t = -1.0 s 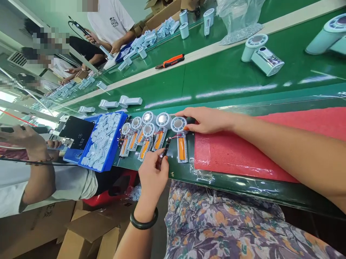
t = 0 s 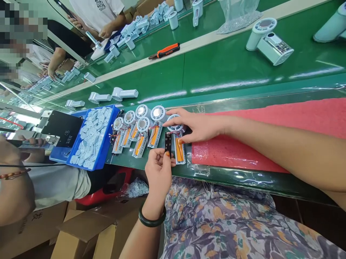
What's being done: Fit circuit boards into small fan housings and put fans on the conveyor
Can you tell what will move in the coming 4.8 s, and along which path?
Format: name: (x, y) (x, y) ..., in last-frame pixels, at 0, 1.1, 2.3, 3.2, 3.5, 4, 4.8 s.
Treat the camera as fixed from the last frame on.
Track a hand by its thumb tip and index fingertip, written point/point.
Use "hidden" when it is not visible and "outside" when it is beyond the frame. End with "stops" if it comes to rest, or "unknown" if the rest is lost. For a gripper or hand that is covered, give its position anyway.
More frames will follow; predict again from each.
narrow black circuit board: (168, 143) (162, 140) (166, 117) (176, 143) (174, 145) (180, 147) (186, 145)
left hand: (169, 152)/(165, 154) (152, 149)/(158, 147) (170, 110)/(168, 101) (177, 159)/(183, 165) (173, 156)/(179, 162) (177, 158)/(184, 164) (186, 166)/(197, 165)
right hand: (179, 143)/(161, 127) (176, 137)/(159, 122) (176, 138)/(159, 116) (182, 136)/(162, 126) (181, 136)/(168, 133) (186, 135)/(164, 119) (182, 131)/(165, 122)

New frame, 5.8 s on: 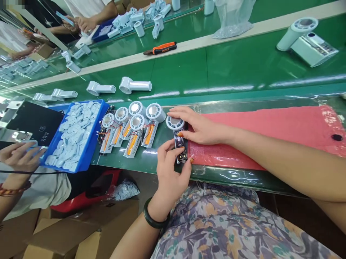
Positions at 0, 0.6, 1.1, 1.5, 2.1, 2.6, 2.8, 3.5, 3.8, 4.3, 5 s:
light blue fan housing with orange battery: (178, 137) (182, 138) (188, 129) (195, 131) (205, 133) (207, 130) (209, 129) (208, 130) (207, 131) (210, 133) (196, 136)
narrow black circuit board: (181, 147) (186, 151) (199, 133) (202, 132) (212, 131) (211, 127) (213, 127) (214, 129) (212, 130) (215, 132) (203, 133)
left hand: (188, 158)/(184, 151) (192, 158)/(187, 147) (211, 175)/(206, 141) (194, 136)/(196, 128) (210, 136)/(208, 126) (210, 129)/(208, 127) (217, 129)/(218, 126) (215, 127)/(217, 128) (211, 127)/(214, 128) (215, 134)/(212, 130) (192, 140)/(198, 129)
right hand: (180, 133)/(165, 117) (187, 140)/(184, 126) (207, 141)/(201, 138) (208, 137)/(198, 128) (215, 135)/(212, 128) (216, 133)/(209, 118) (216, 132)/(210, 121) (218, 132)/(212, 126) (217, 133)/(213, 127) (218, 135)/(215, 133) (221, 134)/(208, 132)

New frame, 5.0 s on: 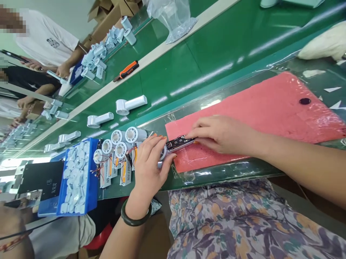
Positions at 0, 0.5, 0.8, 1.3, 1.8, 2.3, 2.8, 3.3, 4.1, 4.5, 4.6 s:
light blue fan housing with orange battery: (173, 147) (175, 147) (179, 145) (178, 145) (173, 145) (172, 147) (172, 147) (173, 147) (174, 146) (176, 143) (176, 143)
narrow black circuit board: (179, 142) (182, 142) (185, 141) (182, 141) (170, 135) (170, 135) (171, 135) (171, 135) (174, 135) (182, 136) (182, 136)
left hand: (172, 153)/(171, 142) (172, 150)/(173, 142) (176, 145)/(177, 141) (177, 148)/(178, 138) (170, 145)/(167, 138) (171, 145)/(168, 139) (171, 145)/(169, 138) (171, 145)/(169, 138) (172, 145)/(172, 137) (176, 144)/(177, 138) (177, 143)/(178, 137)
right hand: (196, 138)/(185, 138) (193, 142)/(187, 136) (194, 142)/(189, 137) (192, 138)/(188, 136) (185, 140)/(177, 134) (188, 142)/(180, 140) (188, 142)/(182, 141) (190, 140)/(184, 140) (191, 138)/(188, 140) (197, 136)/(191, 136) (200, 136)/(191, 136)

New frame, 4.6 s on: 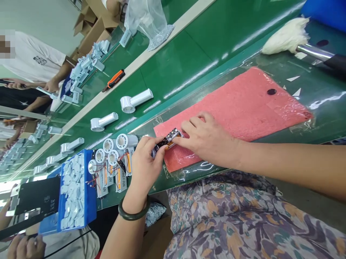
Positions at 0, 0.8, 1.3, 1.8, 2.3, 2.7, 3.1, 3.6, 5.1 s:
light blue fan housing with orange battery: (163, 145) (166, 146) (166, 146) (168, 147) (168, 153) (168, 151) (169, 150) (164, 155) (173, 143)
narrow black circuit board: (168, 137) (171, 142) (171, 142) (172, 143) (178, 153) (178, 152) (180, 148) (170, 151) (176, 140)
left hand: (165, 145)/(165, 139) (167, 147)/(168, 142) (168, 148)/(168, 143) (168, 149)/(168, 142) (173, 159)/(178, 154) (172, 160)/(177, 153) (173, 158)/(176, 152) (163, 164)/(151, 152) (172, 146)/(171, 145)
right hand: (185, 136)/(178, 137) (177, 140)/(175, 139) (180, 141)/(177, 139) (177, 143)/(177, 140) (186, 148)/(180, 147) (184, 147)/(180, 145) (189, 154)/(176, 143) (178, 145)/(179, 146) (185, 142)/(182, 134)

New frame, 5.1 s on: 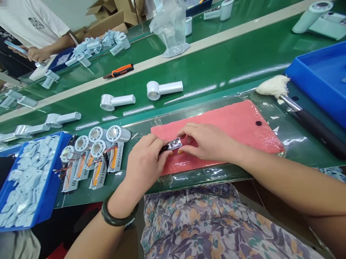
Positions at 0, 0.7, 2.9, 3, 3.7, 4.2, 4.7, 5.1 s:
light blue fan housing with orange battery: (168, 147) (170, 141) hidden hidden hidden (130, 154) stops
light blue handheld fan: (164, 89) (164, 89) (164, 89) (167, 90) (191, 122) (192, 142) (194, 126) (193, 133)
small light blue cover with black dot: hidden hidden hidden hidden (238, 126) (237, 133) (231, 144) (208, 130)
left hand: (167, 149)/(167, 148) (173, 146)/(169, 154) (171, 79)/(174, 75) (170, 80)/(173, 77) (189, 118)/(198, 110) (203, 141)/(200, 135) (202, 125)/(201, 119) (215, 133)/(213, 122)
right hand: (180, 149)/(178, 140) (179, 140)/(181, 141) outside/(340, 79) outside/(338, 82) (244, 126)/(238, 119) (245, 138)/(241, 129) (239, 144)/(234, 142) (219, 127)/(214, 128)

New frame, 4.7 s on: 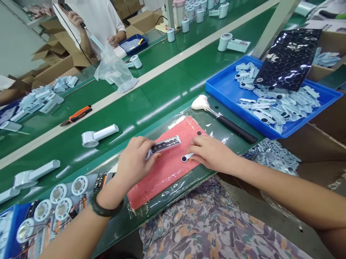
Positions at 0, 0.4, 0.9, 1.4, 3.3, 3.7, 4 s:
light blue handheld fan: (161, 147) (160, 155) (160, 156) (168, 163) (148, 98) stops
light blue handheld fan: (99, 135) (99, 135) (99, 135) (99, 135) (126, 130) (175, 154) (160, 156)
small light blue cover with black dot: (188, 157) (168, 151) (169, 152) (173, 159) (153, 103) stops
small light blue cover with black dot: hidden hidden hidden hidden (194, 146) (197, 134) (171, 151)
left hand: (157, 152)/(156, 147) (167, 157)/(165, 147) (164, 153)/(166, 152) (169, 165)/(171, 158) (122, 129)/(119, 133) (166, 157)/(164, 153) (170, 155)/(170, 151)
right hand: (189, 158)/(188, 156) (170, 150)/(170, 150) (169, 151)/(170, 152) (174, 162)/(166, 157) (200, 153)/(186, 148) (196, 139)/(193, 138) (174, 153)/(175, 153)

